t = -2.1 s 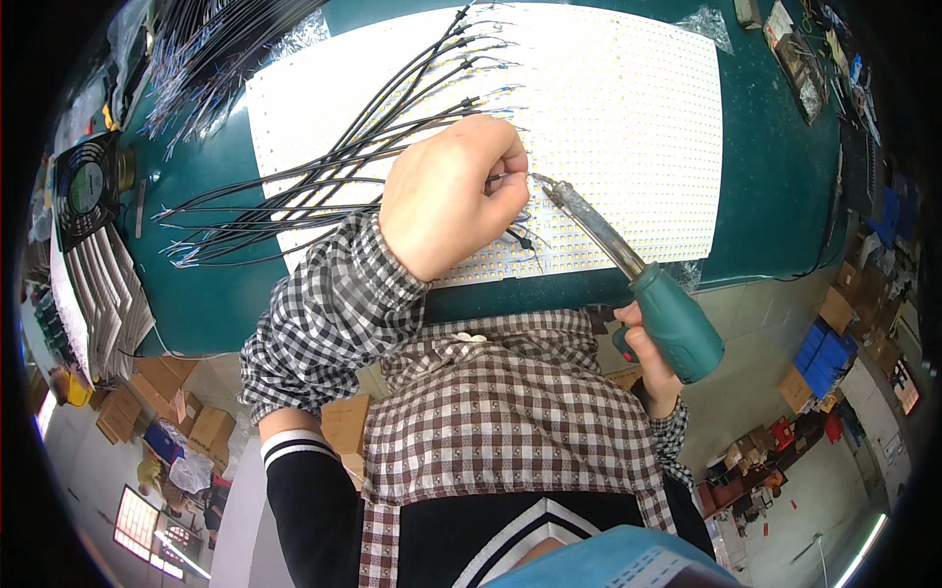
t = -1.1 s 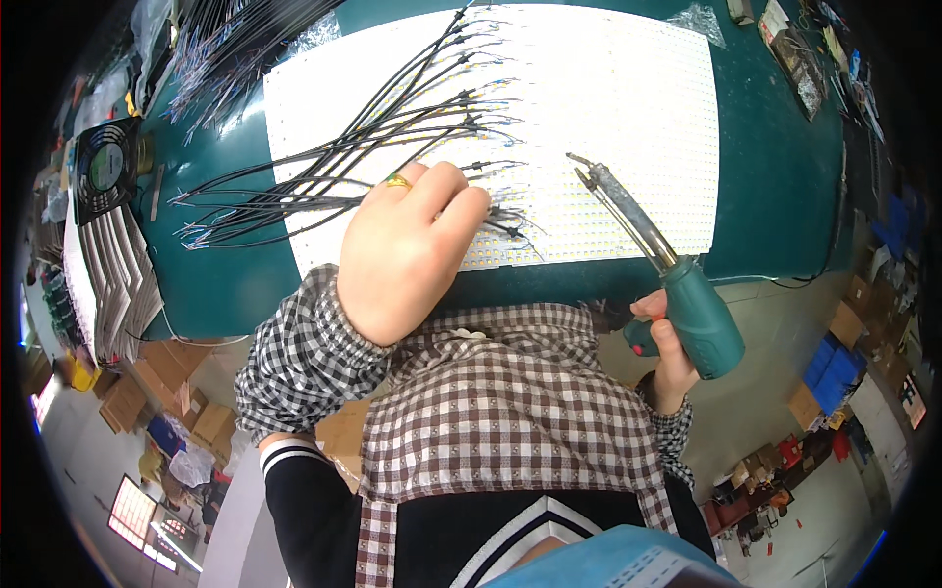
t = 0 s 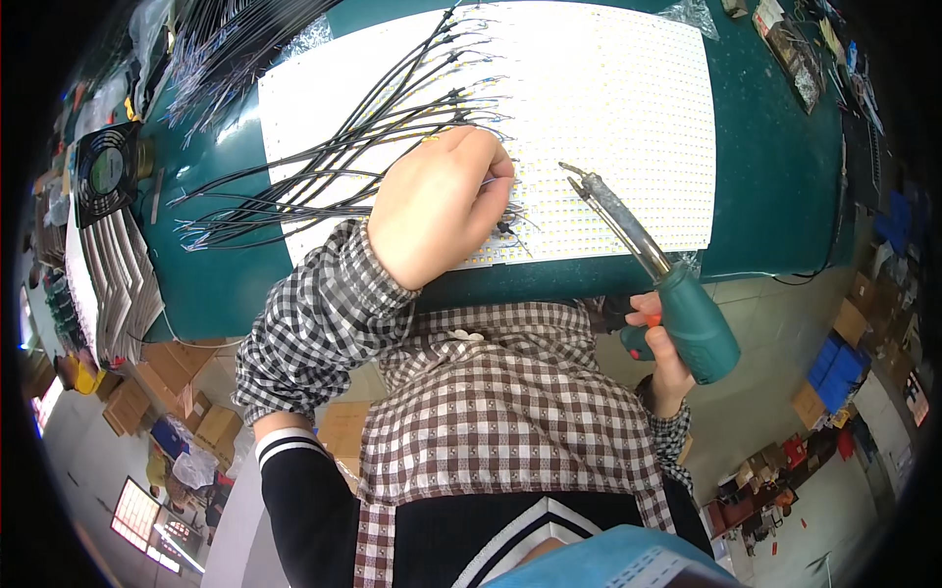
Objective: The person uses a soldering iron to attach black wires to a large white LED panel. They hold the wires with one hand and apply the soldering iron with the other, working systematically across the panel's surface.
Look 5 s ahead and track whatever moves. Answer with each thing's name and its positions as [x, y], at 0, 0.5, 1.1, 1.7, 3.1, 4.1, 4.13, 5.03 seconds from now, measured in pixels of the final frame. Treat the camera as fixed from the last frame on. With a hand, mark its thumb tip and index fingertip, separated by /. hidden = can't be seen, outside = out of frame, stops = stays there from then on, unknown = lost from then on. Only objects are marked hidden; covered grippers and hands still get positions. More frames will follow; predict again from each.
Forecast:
green soldering gun: [676, 287] [661, 293] [651, 291] [660, 291] [684, 285] stops
left hand: [498, 180]/[494, 173] [503, 178]/[499, 174] [507, 178]/[503, 174] [506, 177]/[503, 173] [480, 208]/[475, 199] [484, 209]/[487, 199] [484, 206]/[485, 198] [480, 196]/[477, 183]
right hand: [652, 323]/[647, 292] [617, 339]/[651, 282] [608, 335]/[642, 282] [617, 336]/[652, 280] [656, 325]/[650, 297] stops

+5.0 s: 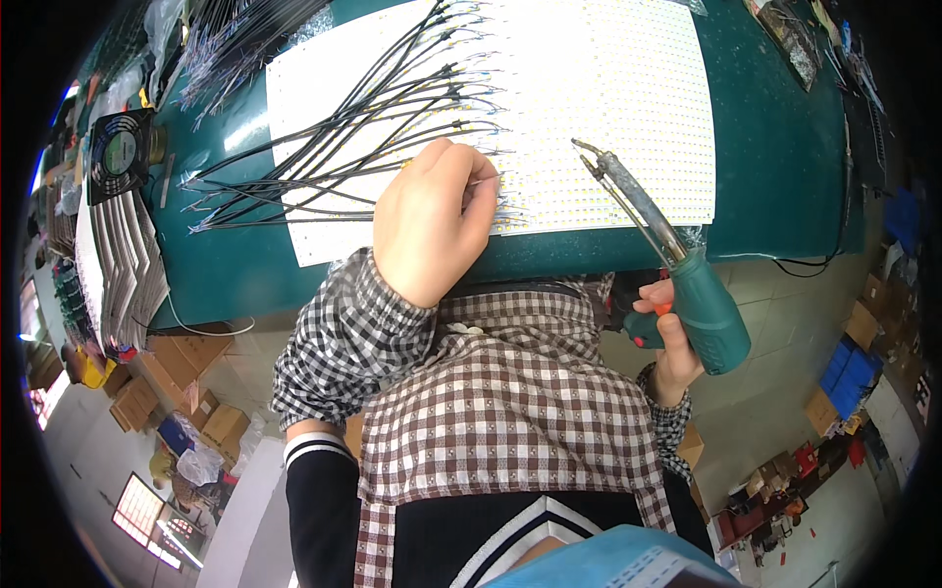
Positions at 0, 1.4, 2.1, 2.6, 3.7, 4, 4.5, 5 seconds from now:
green soldering gun: [690, 275] [688, 276] [661, 285] [654, 281] [679, 270] [683, 275] [670, 278] [659, 288]
left hand: [480, 185]/[477, 172] [506, 174]/[499, 165] [506, 176]/[502, 169] [505, 175]/[501, 168] [489, 202]/[494, 189] [499, 193]/[497, 184] [499, 179]/[494, 172] [502, 180]/[498, 174]
right hand: [661, 315]/[657, 284] [662, 316]/[656, 285] [617, 328]/[652, 275] [625, 322]/[634, 295] [649, 310]/[646, 289] [656, 316]/[652, 287] [646, 318]/[644, 284] [617, 333]/[648, 277]

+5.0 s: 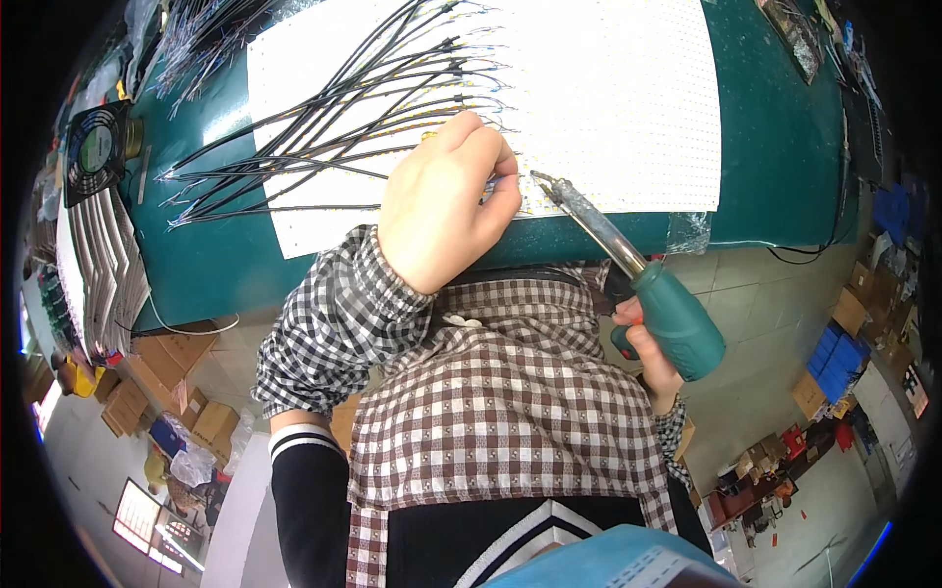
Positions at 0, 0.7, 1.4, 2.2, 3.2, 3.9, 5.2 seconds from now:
green soldering gun: [655, 287] [647, 285] [672, 280] [676, 287] [648, 298] [649, 299] [667, 298]
left hand: [502, 176]/[498, 170] [505, 178]/[502, 171] [481, 205]/[486, 181] [501, 193]/[498, 190] stops
right hand: [613, 331]/[644, 275] [608, 330]/[640, 278] [642, 320]/[646, 287] [649, 326]/[651, 283] [604, 343]/[636, 291] [605, 346]/[638, 290] [626, 338]/[652, 286]

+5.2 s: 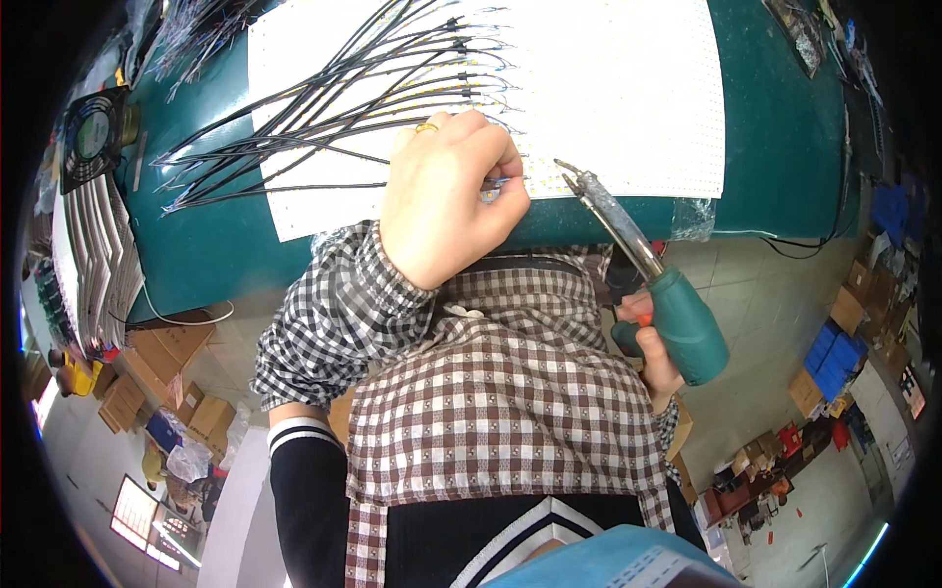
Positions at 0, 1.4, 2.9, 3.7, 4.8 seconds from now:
green soldering gun: [670, 291] [756, 150] [754, 130] [796, 95] [820, 145]
white LED panel with attached black wires: [497, 76] [497, 76] [367, 134] [45, 356] [60, 334]
left hand: [506, 179]/[501, 173] [299, 218]/[264, 183] [278, 302]/[254, 261] [103, 503]/[98, 497] [84, 332]/[68, 318]
right hand: [628, 331]/[654, 279] [762, 186]/[732, 131] [771, 160]/[729, 117] [812, 115]/[778, 73] [825, 159]/[792, 116]

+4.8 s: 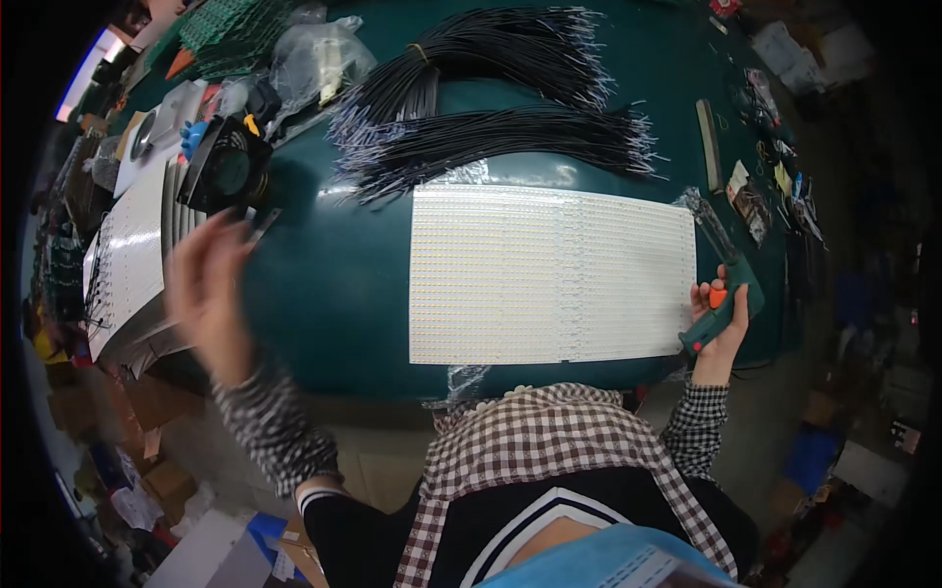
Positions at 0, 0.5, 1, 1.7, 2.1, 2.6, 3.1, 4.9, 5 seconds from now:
green soldering gun: [737, 276] [742, 326] [736, 323] [750, 311] [748, 304] [745, 289] [743, 279] [703, 258] [703, 258]
small bunch of black wires: hidden hidden [521, 111] [515, 194] [509, 259] [504, 280] stops
single black wire: hidden hidden hidden hidden hidden [515, 242] [530, 194] [530, 204] [527, 205]
left hand: [201, 258]/[192, 237] [523, 124]/[529, 105] [518, 114]/[521, 100] [511, 29]/[537, 17] [505, 266]/[517, 246] [500, 259]/[500, 252] [536, 212]/[529, 183] [551, 202]/[546, 201] [552, 197]/[548, 205]
right hand: [742, 285]/[716, 265] [749, 343]/[725, 317] [743, 343]/[718, 316] [758, 334]/[734, 306] [757, 327]/[729, 298] [756, 310]/[724, 282] [755, 302]/[721, 277] [705, 280]/[689, 261] [706, 281]/[689, 260]

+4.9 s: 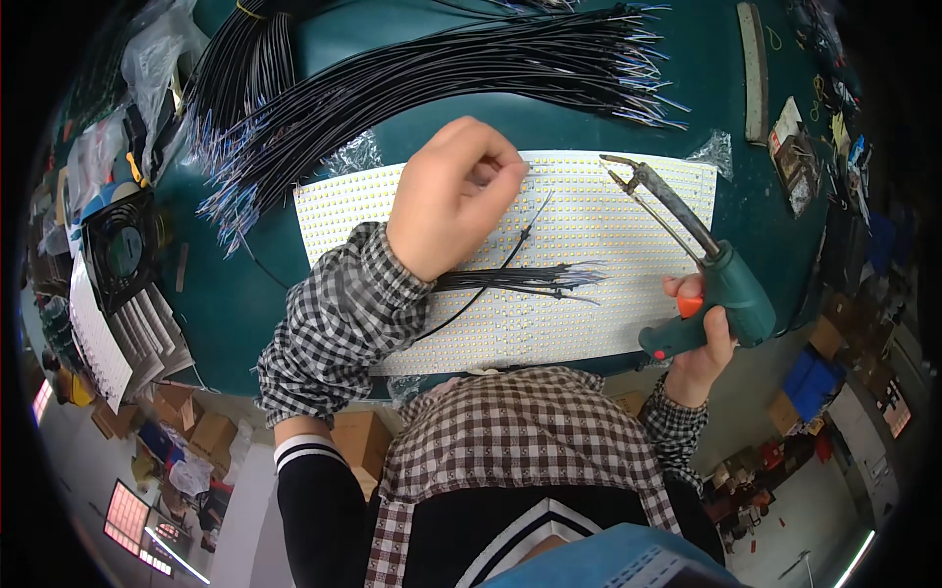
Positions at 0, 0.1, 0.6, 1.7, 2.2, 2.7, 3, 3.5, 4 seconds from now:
green soldering gun: [724, 272] [725, 272] [725, 275] [732, 281] [682, 243] [681, 236] [669, 232] [704, 251] [701, 277]
single black wire: [483, 173] [479, 177] [483, 179] [502, 238] [544, 300] [542, 293] [534, 286] [483, 175] [492, 180]
left hand: [515, 170]/[509, 165] [517, 163]/[512, 170] [499, 172]/[491, 165] [538, 231]/[541, 230] [581, 301]/[582, 291] [578, 296]/[580, 287] [568, 276]/[570, 271] [508, 177]/[497, 175] [505, 179]/[499, 173]
right hand: [715, 313]/[706, 260] [716, 313]/[708, 259] [714, 316]/[709, 262] [712, 330]/[708, 268] [611, 287]/[623, 264] [606, 280]/[624, 260] [596, 273]/[613, 258] [643, 292]/[662, 252] [653, 318]/[663, 280]

